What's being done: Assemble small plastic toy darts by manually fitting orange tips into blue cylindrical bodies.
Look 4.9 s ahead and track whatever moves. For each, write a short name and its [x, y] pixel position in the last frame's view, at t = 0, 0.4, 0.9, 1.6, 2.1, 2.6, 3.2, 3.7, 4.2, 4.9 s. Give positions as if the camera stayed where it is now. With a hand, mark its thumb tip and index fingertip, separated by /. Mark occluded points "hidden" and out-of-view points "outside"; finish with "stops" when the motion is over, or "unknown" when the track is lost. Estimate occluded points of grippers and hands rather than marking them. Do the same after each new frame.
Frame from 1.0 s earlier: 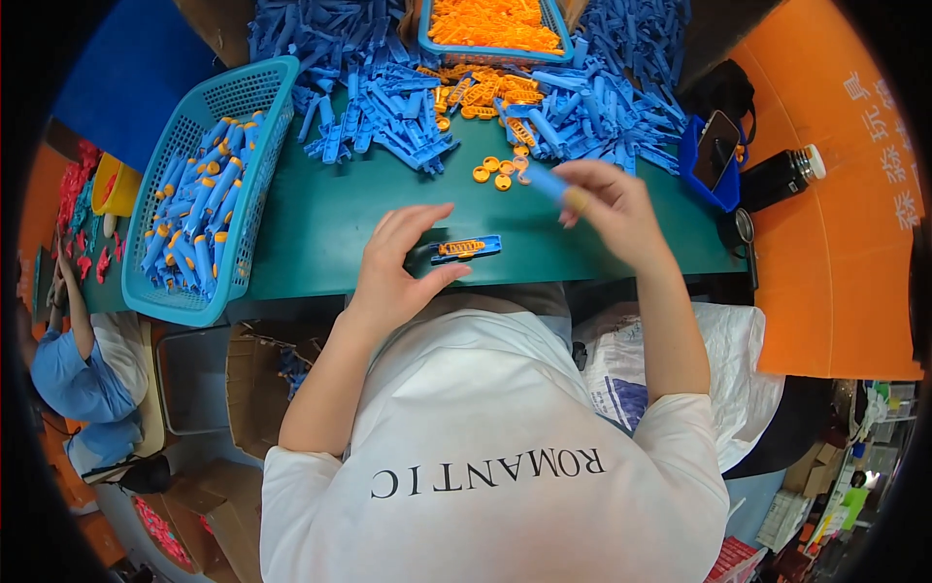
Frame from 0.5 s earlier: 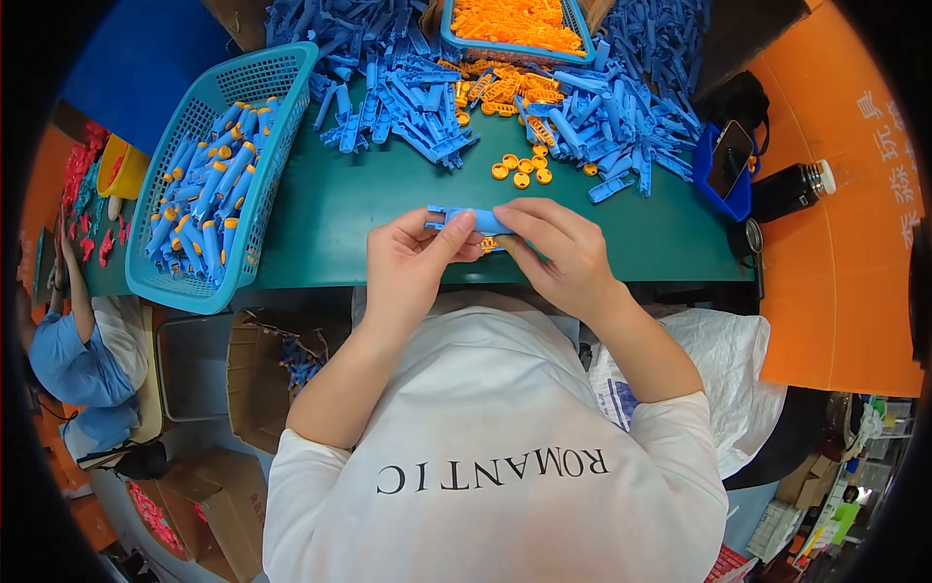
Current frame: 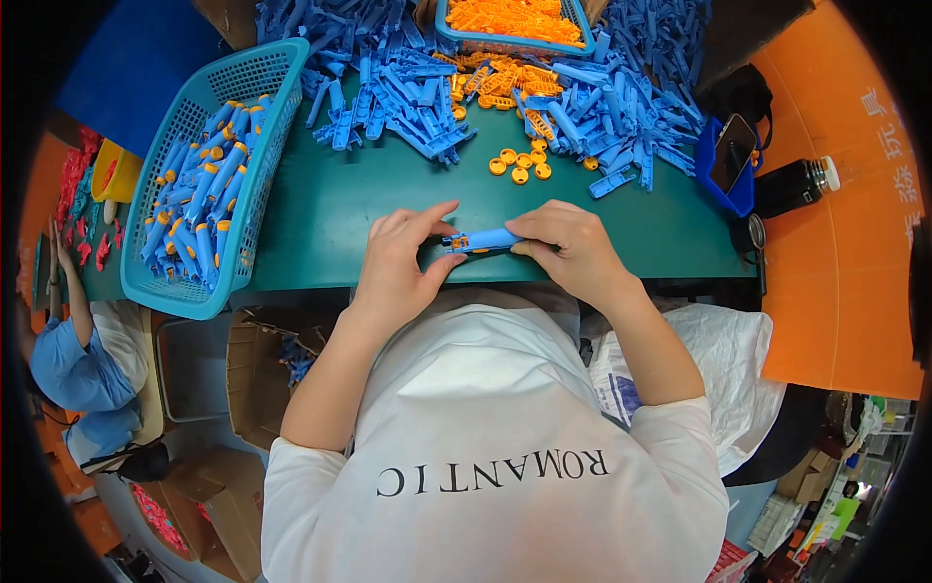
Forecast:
blue dart shell cover half: [488, 239] [485, 241] [484, 237] [479, 240] [467, 243] [474, 255] [519, 327] [513, 309] [523, 304] [472, 268]
blue dart half with orange insert: [478, 249] [478, 251] [476, 250] [475, 251] [468, 254] [474, 264] [512, 335] [511, 300] [523, 295] [469, 267]
left hand: [456, 262]/[453, 207] [456, 259]/[456, 208] [456, 258]/[453, 218] [458, 258]/[455, 236] [453, 260]/[460, 228] [463, 252]/[455, 250] [478, 343]/[476, 323] [459, 323]/[472, 298] [503, 312]/[519, 278] [489, 270]/[490, 269]
right hand: [518, 247]/[511, 225] [512, 252]/[504, 233] [513, 249]/[507, 229] [512, 247]/[504, 234] [498, 255]/[480, 229] [477, 266]/[473, 241] [495, 359]/[482, 325] [528, 329]/[524, 285] [517, 328]/[529, 287] [519, 195]/[525, 172]

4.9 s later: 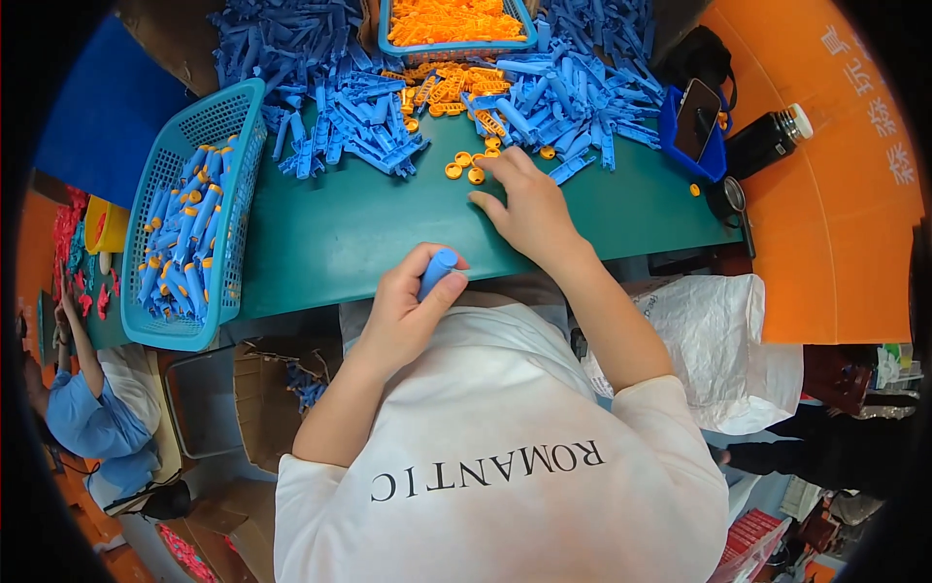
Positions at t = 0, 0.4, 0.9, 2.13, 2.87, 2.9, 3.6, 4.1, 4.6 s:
blue dart shell cover half: [438, 271] [433, 267] [430, 249] [432, 266] [406, 301] [404, 301] hidden hidden hidden
blue dart half with orange insert: [435, 271] [430, 267] [427, 249] [431, 266] [405, 302] [403, 302] hidden hidden hidden
round orange dart tip: hidden [474, 191] [472, 196] [450, 264] [415, 301] [415, 303] hidden hidden hidden
round orange dart tip: hidden hidden [458, 224] [407, 168] stops
blue dart half shell: hidden hidden hidden hidden hidden hidden hidden [381, 215] [417, 226]
blue dart half shell: hidden hidden hidden hidden hidden hidden hidden [402, 200] [427, 191]
left hand: [453, 271]/[456, 270] [441, 267]/[455, 260] [436, 257]/[447, 253] [440, 281]/[450, 257] [436, 306]/[423, 304] [433, 307]/[420, 305] [323, 180]/[289, 132] [408, 249]/[413, 211] [390, 247]/[403, 229]
right hand: [480, 194]/[482, 170] [473, 201]/[476, 183] [466, 204]/[475, 191] [451, 278]/[449, 250] [440, 318]/[420, 280] [442, 321]/[420, 276] [461, 263]/[452, 245] [459, 244]/[453, 229] [445, 224]/[440, 201]

